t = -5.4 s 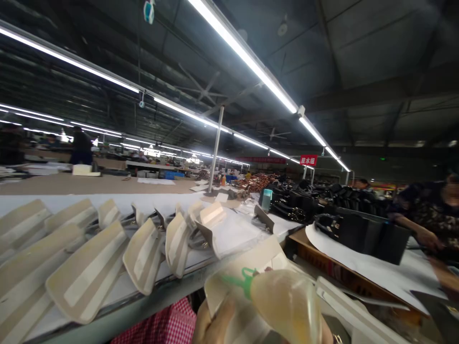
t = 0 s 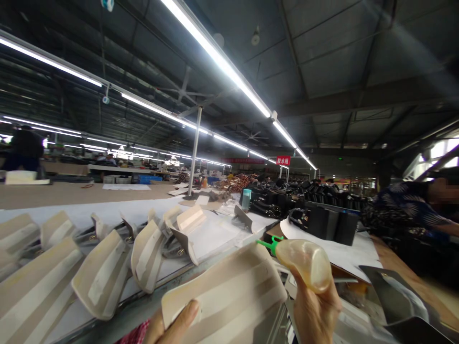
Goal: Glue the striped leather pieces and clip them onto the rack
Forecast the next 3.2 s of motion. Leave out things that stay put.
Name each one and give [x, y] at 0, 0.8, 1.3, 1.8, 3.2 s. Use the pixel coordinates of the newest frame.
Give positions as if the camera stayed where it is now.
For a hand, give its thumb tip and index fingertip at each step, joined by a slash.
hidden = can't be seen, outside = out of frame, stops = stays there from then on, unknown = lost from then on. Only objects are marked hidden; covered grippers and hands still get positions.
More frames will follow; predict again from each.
yellow glue bottle with green nozzle: hidden [296, 263] [298, 260] [308, 259] [345, 272]
beige striped leather piece: hidden hidden hidden [215, 281] [209, 233]

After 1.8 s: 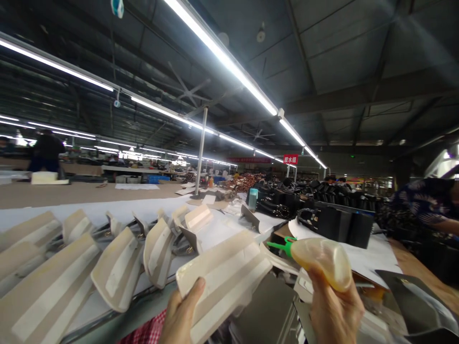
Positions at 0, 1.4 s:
yellow glue bottle with green nozzle: [321, 261] [361, 276]
beige striped leather piece: [224, 280] [217, 232]
left hand: [203, 274]/[202, 273] [230, 261]/[226, 252]
right hand: [309, 263]/[322, 251] [364, 270]/[360, 270]

